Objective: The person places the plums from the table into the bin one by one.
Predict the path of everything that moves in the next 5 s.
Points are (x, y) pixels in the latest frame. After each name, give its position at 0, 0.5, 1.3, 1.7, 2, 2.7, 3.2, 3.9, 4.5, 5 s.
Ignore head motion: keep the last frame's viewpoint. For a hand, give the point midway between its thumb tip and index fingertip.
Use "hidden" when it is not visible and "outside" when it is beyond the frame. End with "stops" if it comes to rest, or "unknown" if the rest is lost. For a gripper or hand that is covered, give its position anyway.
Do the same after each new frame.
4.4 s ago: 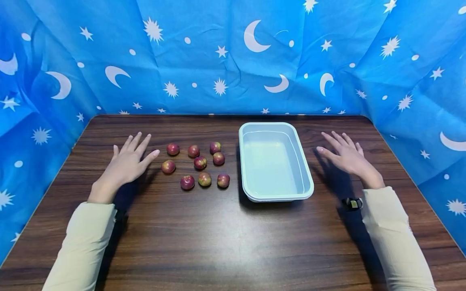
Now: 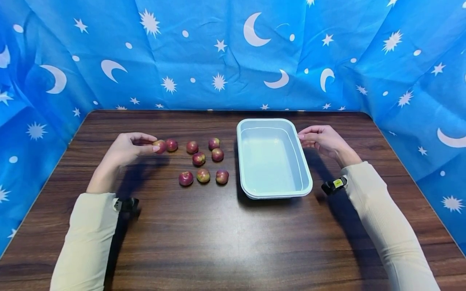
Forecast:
red and yellow plum: (159, 146) (171, 130) (205, 122) (222, 117) (236, 119) (253, 131) (254, 161) stops
left hand: (154, 143) (165, 127) (200, 118) (217, 113) (232, 116) (248, 127) (242, 123) (226, 121) (208, 120) (192, 123)

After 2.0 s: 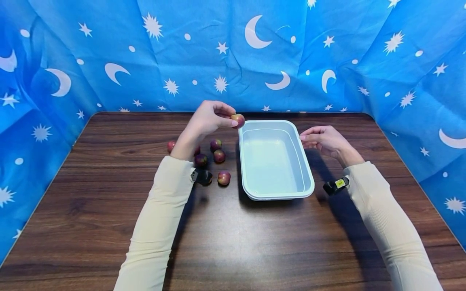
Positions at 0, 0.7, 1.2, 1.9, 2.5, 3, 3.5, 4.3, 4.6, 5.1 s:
red and yellow plum: (237, 120) (254, 132) (255, 162) stops
left hand: (233, 117) (250, 128) (244, 125) (228, 122) (210, 122) (194, 124) (179, 129) (165, 137) (167, 140) (170, 142)

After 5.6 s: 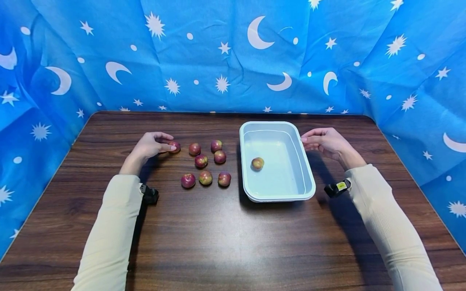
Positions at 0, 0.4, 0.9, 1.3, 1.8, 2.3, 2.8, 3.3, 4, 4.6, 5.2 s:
red plum: (174, 147) (173, 146) (171, 141) (172, 136) (176, 129) (186, 120) (199, 113) (214, 110) (242, 121) (257, 133) (250, 143)
left hand: (170, 142) (169, 141) (167, 137) (168, 133) (172, 124) (183, 116) (196, 109) (211, 106) (239, 117) (254, 126) (248, 123)

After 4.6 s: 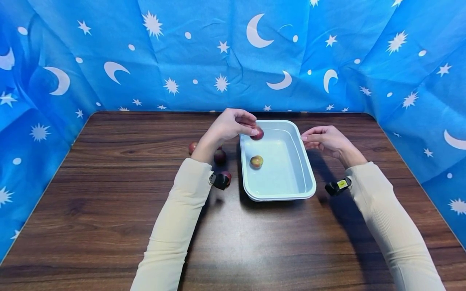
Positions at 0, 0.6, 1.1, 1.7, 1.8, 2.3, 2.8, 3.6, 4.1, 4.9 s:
red plum: (256, 133) (250, 142) stops
left hand: (253, 126) (247, 122) (241, 122) (229, 120) (225, 119) (211, 120) (199, 122) (189, 138) (186, 150) (185, 167)

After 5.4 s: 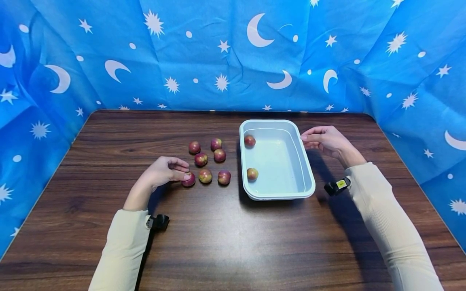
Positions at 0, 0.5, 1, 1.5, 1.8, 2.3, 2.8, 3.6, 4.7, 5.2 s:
dark red plum: (188, 179) (188, 179) (187, 178) (187, 174) (187, 168) (189, 156) (196, 144) (204, 134) (215, 125) (225, 123)
left hand: (185, 172) (184, 174) (183, 172) (182, 167) (182, 162) (185, 151) (191, 139) (200, 129) (212, 119) (223, 116)

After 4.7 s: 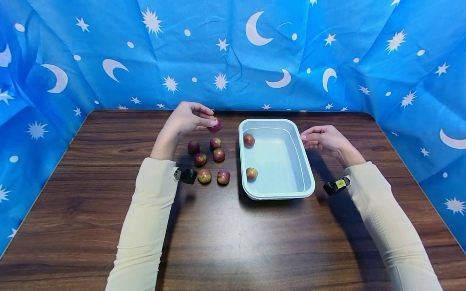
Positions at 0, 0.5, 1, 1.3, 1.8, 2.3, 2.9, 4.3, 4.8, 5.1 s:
dark red plum: (214, 124) (225, 122) (240, 126) (246, 129) (263, 189) stops
left hand: (211, 118) (222, 115) (238, 119) (244, 123) (248, 123) (242, 120) (232, 119) (204, 123) (193, 128) (190, 131)

